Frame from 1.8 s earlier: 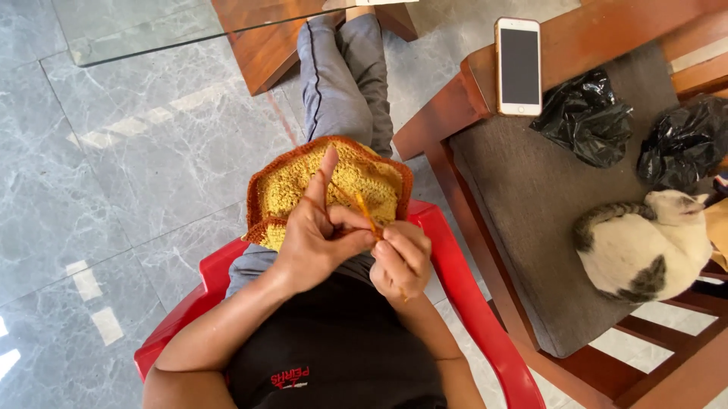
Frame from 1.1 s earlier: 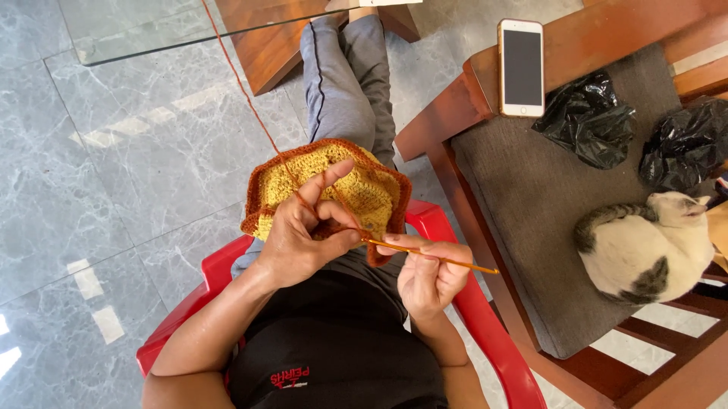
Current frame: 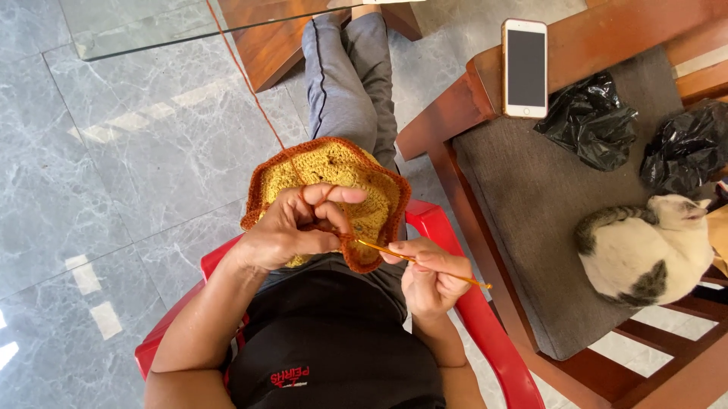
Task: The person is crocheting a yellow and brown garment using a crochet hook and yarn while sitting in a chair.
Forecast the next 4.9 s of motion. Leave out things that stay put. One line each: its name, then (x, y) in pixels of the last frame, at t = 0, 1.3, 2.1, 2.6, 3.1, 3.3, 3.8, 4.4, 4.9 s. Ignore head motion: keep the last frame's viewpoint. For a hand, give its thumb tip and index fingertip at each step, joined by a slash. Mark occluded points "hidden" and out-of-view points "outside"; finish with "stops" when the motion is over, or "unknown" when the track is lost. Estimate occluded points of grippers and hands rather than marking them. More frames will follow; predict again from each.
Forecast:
orange crochet hook: (423, 262) (412, 222) (413, 224) (423, 240) (417, 260) (433, 249) (431, 230) (417, 254) (376, 239)
left hand: (343, 246)/(365, 192) (378, 236)/(385, 214) (352, 239)/(357, 189) (353, 235)/(358, 195) (351, 236)/(355, 201) (357, 236)/(360, 217) (339, 226)/(324, 242) (385, 243)/(334, 154) (376, 251)/(343, 161)
right hand: (423, 265)/(422, 262) (397, 216)/(389, 217) (425, 224)/(407, 223) (422, 230)/(415, 237) (410, 256)/(401, 252) (435, 240)/(423, 245) (440, 231)/(425, 231) (417, 247)/(413, 246) (376, 247)/(377, 248)

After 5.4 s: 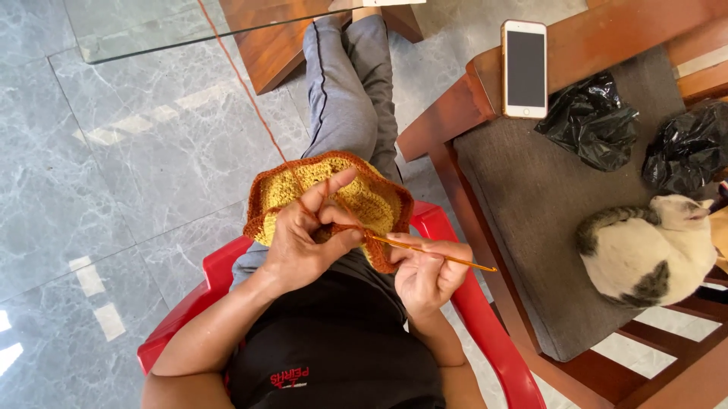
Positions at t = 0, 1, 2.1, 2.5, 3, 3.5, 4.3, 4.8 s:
orange crochet hook: (432, 253) (432, 258) (419, 232) (410, 210) (361, 136) (403, 213) (423, 253) (423, 288)
yellow and brown crocheted garment: (330, 204) (329, 209) (325, 205) (327, 203) (333, 204) (330, 204) (321, 240) (309, 251)
left hand: (363, 236)/(351, 169) (345, 251)/(367, 206) (383, 252)/(384, 199) (366, 218)/(369, 217) (328, 160)/(331, 167) (362, 215)/(364, 213) (344, 269)/(352, 213) (335, 273)/(342, 221)
right hand: (440, 252)/(431, 253) (444, 261)/(432, 258) (428, 231)/(421, 228) (352, 258)/(368, 217) (463, 156)/(458, 163) (368, 212)/(366, 197) (415, 250)/(403, 247) (400, 283)/(393, 278)

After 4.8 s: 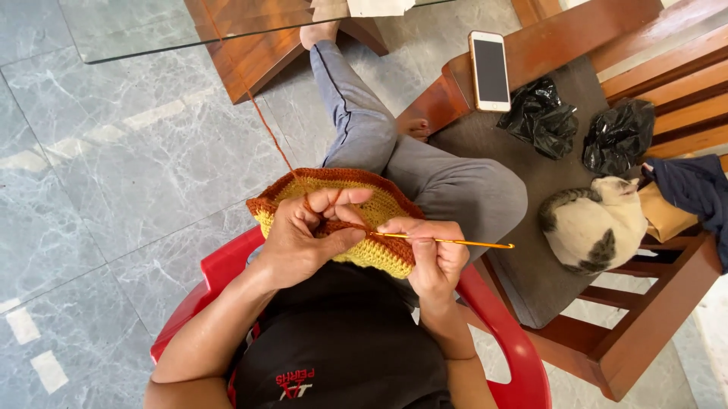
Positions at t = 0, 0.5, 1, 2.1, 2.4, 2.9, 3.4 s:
orange crochet hook: (444, 240) (399, 255) (419, 243) (419, 210) (405, 245) (431, 236) (425, 237)
yellow and brown crocheted garment: (339, 219) (327, 225) (323, 221) (342, 253) (329, 259) stops
left hand: (363, 237)/(366, 191) (371, 241)/(373, 198) (368, 232)/(367, 203) (366, 242)/(304, 130) (368, 215)/(301, 136) (359, 227)/(327, 137) (371, 228)/(337, 149)
right hand: (425, 237)/(415, 236) (378, 240)/(382, 242) (400, 233)/(399, 233) (420, 206)/(409, 206) (394, 235)/(389, 227) (427, 232)/(428, 232) (423, 232)/(423, 235)

